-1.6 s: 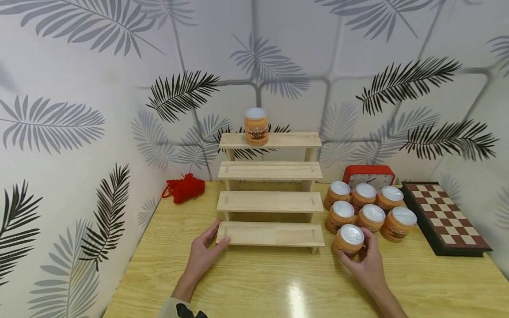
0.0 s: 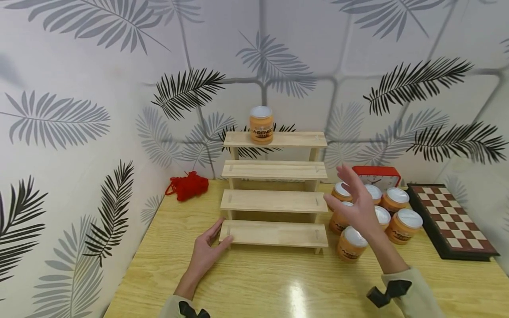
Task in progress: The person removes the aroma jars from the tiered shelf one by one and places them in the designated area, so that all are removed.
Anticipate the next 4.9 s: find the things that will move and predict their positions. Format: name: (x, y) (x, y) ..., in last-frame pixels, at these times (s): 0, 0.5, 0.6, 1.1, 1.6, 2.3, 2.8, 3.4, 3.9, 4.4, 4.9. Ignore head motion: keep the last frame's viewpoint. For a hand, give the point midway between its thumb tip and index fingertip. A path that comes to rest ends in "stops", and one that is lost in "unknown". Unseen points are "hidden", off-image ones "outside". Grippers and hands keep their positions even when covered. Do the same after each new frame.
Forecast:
orange aroma jar with white lid: (262, 125) (262, 125) (262, 125) (262, 125) (262, 126) (263, 126) (265, 129) (279, 137) (295, 154) (325, 172) (362, 195)
right hand: (329, 178) (307, 150) (302, 145) (282, 124) (263, 122) (261, 124) (263, 127) (277, 134) (292, 150) (321, 166) (355, 188)

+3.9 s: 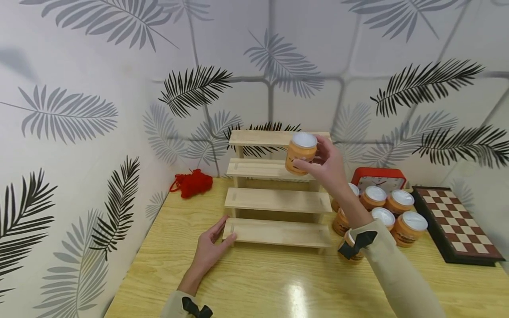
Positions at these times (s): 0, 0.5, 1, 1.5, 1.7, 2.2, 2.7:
orange aroma jar with white lid: (301, 154) (330, 172) (367, 196) (396, 221) (400, 228) (394, 246) (390, 251)
right hand: (298, 150) (326, 166) (360, 189) (388, 211) (391, 219) (386, 236) (383, 241)

